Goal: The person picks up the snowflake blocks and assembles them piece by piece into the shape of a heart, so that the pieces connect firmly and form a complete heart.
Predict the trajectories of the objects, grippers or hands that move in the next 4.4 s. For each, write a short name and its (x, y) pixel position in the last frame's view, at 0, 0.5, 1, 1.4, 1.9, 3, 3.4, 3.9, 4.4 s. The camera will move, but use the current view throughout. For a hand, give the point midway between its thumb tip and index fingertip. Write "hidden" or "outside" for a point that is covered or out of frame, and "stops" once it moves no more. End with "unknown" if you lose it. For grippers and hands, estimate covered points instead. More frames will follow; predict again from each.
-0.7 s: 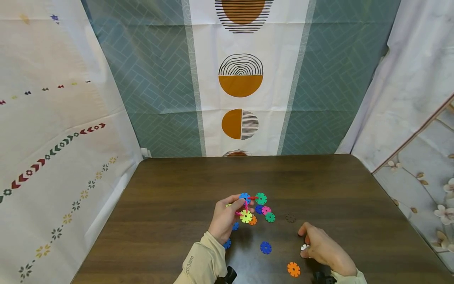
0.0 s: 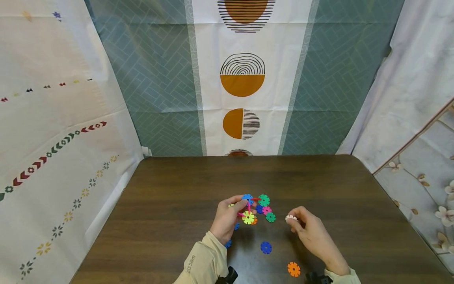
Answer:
green snowflake block: (264, 200) (265, 201) (266, 202) (267, 202) (266, 200) (269, 208) stops
white snowflake block: (291, 218) (282, 206) (278, 206) (278, 205) (275, 207) (274, 218) stops
right hand: (286, 220) (278, 206) (274, 207) (274, 206) (272, 206) (270, 215) stops

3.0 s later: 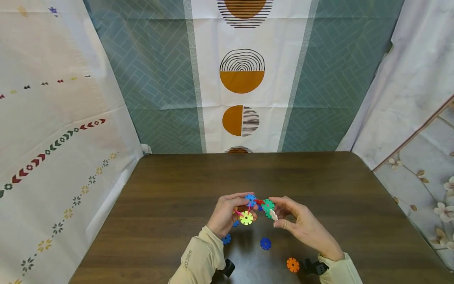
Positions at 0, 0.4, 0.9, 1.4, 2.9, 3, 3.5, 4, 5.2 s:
multicolored snowflake block assembly: (250, 207) (253, 209) (252, 207) (253, 208) (245, 193) (245, 193) (242, 192) (234, 190) (230, 190)
green snowflake block: (268, 205) (271, 204) (269, 206) (270, 206) (263, 193) (262, 193) (258, 192) (251, 189) (247, 190)
white snowflake block: (273, 215) (276, 213) (274, 215) (274, 213) (266, 202) (265, 201) (263, 199) (253, 197) (248, 199)
orange snowflake block: (293, 265) (293, 265) (293, 265) (293, 265) (293, 265) (293, 265) (293, 265) (293, 265) (288, 254)
left hand: (250, 197) (252, 198) (252, 197) (253, 197) (253, 192) (253, 191) (253, 188) (244, 185) (240, 185)
right hand: (269, 212) (269, 209) (269, 212) (269, 211) (265, 199) (264, 199) (263, 205) (269, 224) (282, 251)

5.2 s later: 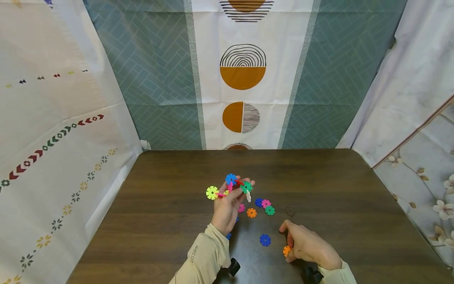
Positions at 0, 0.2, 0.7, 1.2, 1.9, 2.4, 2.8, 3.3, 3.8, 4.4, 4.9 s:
multicolored snowflake block assembly: (230, 187) (229, 188) (231, 188) (234, 188) (234, 189) (235, 189) (235, 189) (235, 190) (234, 191) (237, 192) (241, 192)
green snowflake block: (247, 187) (246, 187) (247, 187) (251, 188) (250, 188) (251, 189) (251, 190) (252, 189) (251, 189) (254, 188) (256, 186)
white snowflake block: (248, 196) (248, 196) (249, 197) (252, 197) (252, 198) (253, 198) (253, 198) (253, 198) (253, 197) (257, 196) (261, 194)
orange snowflake block: (287, 251) (286, 250) (268, 227) (259, 213) (254, 210) (254, 210) (254, 209) (255, 209) (256, 209) (259, 206) (263, 203)
left hand: (240, 183) (240, 182) (241, 183) (244, 183) (244, 184) (245, 184) (245, 185) (246, 185) (247, 186) (249, 188) (256, 198)
right hand: (282, 247) (280, 247) (266, 229) (259, 214) (254, 210) (253, 209) (253, 209) (253, 208) (254, 207) (258, 204) (262, 201)

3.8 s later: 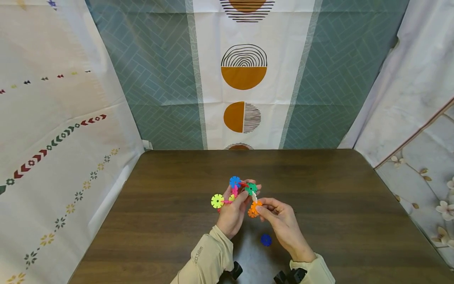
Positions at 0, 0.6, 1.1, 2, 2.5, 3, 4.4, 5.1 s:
green snowflake block: (251, 189) (254, 188) (257, 186) (252, 183) (249, 183) (248, 182) stops
white snowflake block: (254, 197) (258, 196) (261, 194) (256, 191) (254, 191) (252, 190) stops
orange snowflake block: (256, 208) (260, 205) (263, 203) (260, 200) (256, 199) stops
dark blue snowflake block: (266, 240) (266, 240) (266, 240) (266, 240) (266, 240) (266, 240) (266, 239) (263, 210)
left hand: (247, 185) (250, 188) (257, 198) (256, 200) (253, 198) stops
right hand: (255, 207) (259, 204) (263, 201) (265, 203) (269, 239) (270, 245) (264, 242) (261, 214)

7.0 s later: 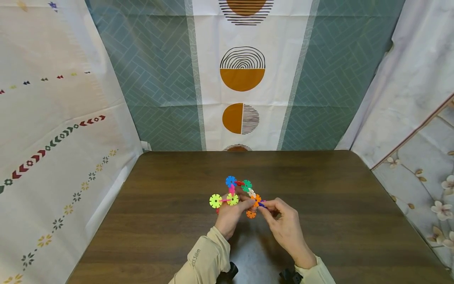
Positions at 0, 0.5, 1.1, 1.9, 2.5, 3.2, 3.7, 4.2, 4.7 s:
green snowflake block: (247, 185) (247, 185) (248, 186) (248, 186) (241, 181) (244, 182) (240, 181) stops
white snowflake block: (252, 192) (252, 193) (252, 194) (252, 193) (246, 187) (249, 189) (246, 187) stops
orange snowflake block: (256, 200) (257, 199) (257, 201) (257, 199) (252, 194) (255, 194) (252, 193) stops
left hand: (252, 200) (253, 200) (254, 203) (253, 202) (248, 192) (252, 195) (249, 195) stops
right hand: (258, 209) (258, 209) (258, 209) (258, 208) (255, 202) (258, 203) (264, 202) (272, 209) (268, 212)

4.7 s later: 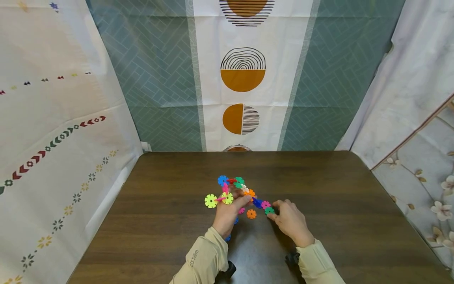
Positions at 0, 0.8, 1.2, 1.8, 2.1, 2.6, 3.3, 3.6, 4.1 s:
green snowflake block: (270, 211) (269, 210) (263, 204) (261, 206) (262, 204) (260, 206) stops
right hand: (268, 212) (268, 213) (263, 206) (260, 206) (261, 205) (259, 205) (257, 204) stops

